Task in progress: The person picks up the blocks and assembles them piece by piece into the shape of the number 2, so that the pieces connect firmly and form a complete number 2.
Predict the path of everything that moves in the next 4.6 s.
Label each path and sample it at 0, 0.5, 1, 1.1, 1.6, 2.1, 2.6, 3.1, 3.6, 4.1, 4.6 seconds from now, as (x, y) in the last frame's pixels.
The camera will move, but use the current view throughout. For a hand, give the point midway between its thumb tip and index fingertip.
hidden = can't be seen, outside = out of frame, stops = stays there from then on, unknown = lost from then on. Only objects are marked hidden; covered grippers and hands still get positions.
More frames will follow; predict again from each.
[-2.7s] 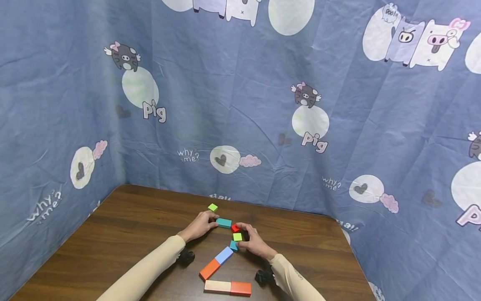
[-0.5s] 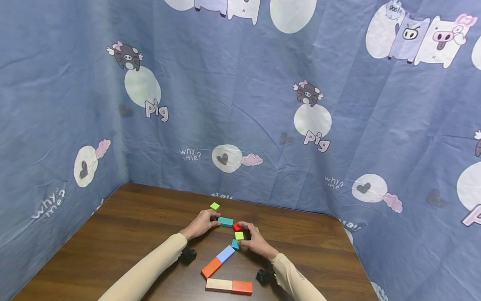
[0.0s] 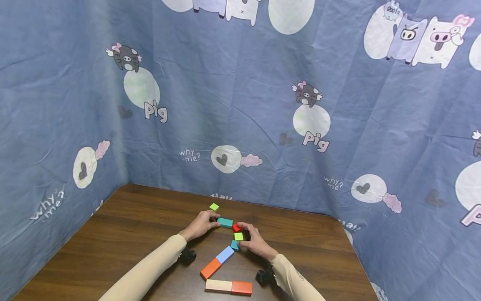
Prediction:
left hand: (215, 219) (215, 218) (212, 212) (212, 212) (208, 204) (208, 205) (208, 206) (207, 206) (205, 207) (203, 210) (203, 213)

